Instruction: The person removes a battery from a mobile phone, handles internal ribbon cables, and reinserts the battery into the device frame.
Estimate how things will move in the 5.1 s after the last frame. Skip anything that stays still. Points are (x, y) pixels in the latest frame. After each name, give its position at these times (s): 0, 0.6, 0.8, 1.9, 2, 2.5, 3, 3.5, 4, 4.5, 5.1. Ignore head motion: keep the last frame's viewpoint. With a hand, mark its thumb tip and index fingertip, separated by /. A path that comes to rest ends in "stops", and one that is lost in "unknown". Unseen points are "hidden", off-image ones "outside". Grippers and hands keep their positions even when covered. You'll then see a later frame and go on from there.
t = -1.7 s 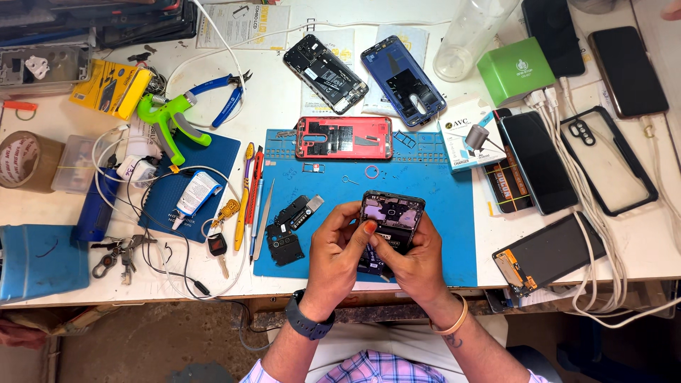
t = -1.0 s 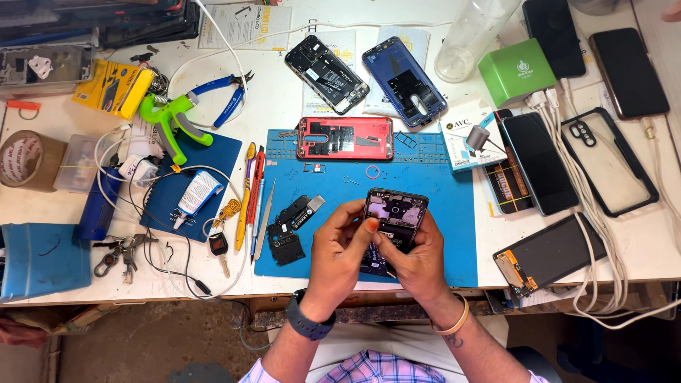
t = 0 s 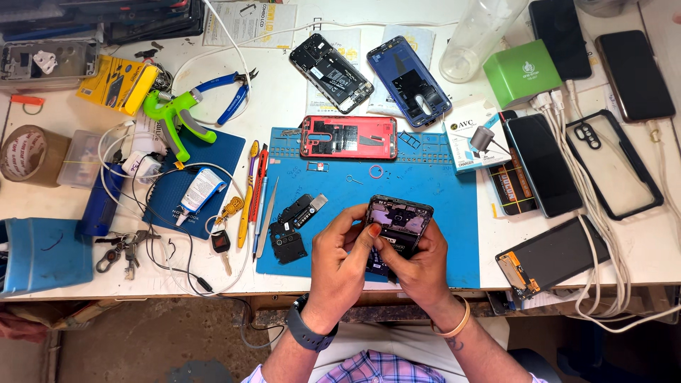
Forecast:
left hand: (376, 226)/(377, 212) (376, 222)/(380, 215) (379, 229)/(374, 200) (376, 229)/(373, 221) (375, 229)/(373, 221) (378, 229)/(372, 225) (375, 233)/(370, 227) (373, 233)/(371, 228) (375, 232)/(369, 226) (374, 229)/(376, 214) (372, 225)/(375, 202)

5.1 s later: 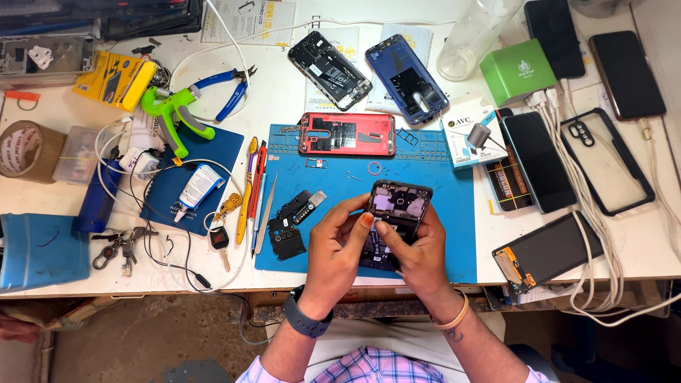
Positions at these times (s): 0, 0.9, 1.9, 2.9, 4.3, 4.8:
opened phone with exposed battery and ribbon cables: (394, 227) (390, 221) (380, 221) (367, 216) (373, 211) (368, 204)
left hand: (370, 219)/(372, 195) (376, 246)/(374, 246) (370, 220)/(360, 189) (361, 210)/(354, 186) (373, 255)/(343, 170) (369, 246)/(336, 166)
right hand: (380, 225)/(390, 201) (396, 203)/(385, 187) (395, 212)/(384, 185) (390, 209)/(387, 177) (391, 205)/(404, 163) (372, 251)/(388, 161)

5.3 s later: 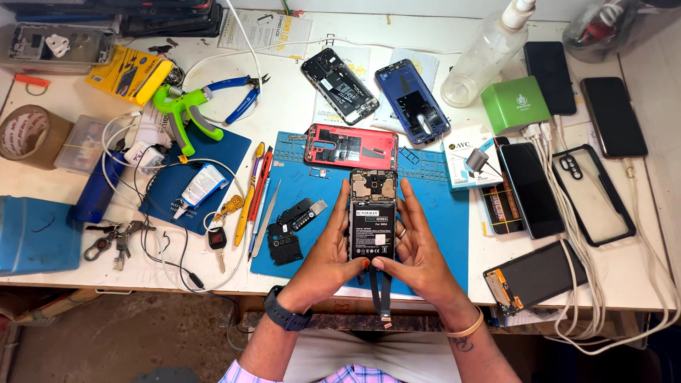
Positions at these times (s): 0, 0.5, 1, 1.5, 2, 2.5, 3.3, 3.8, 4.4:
opened phone with exposed battery and ribbon cables: (372, 218) (373, 218) (374, 219) (373, 221) (379, 225) (379, 248) (372, 245) stops
left hand: (366, 262)/(343, 181) (371, 259)/(344, 182) (366, 261)/(343, 181) (369, 261)/(345, 181) (350, 252)/(341, 189) (319, 253)/(324, 244) (323, 249)/(330, 246) (311, 273)/(323, 271) (279, 265)/(290, 228)
right hand: (373, 263)/(404, 180) (371, 262)/(406, 182) (372, 261)/(407, 182) (373, 259)/(408, 180) (398, 227)/(410, 172) (381, 234)/(356, 219) (472, 220)/(465, 207) (453, 272)/(447, 264) (480, 287)/(469, 273)

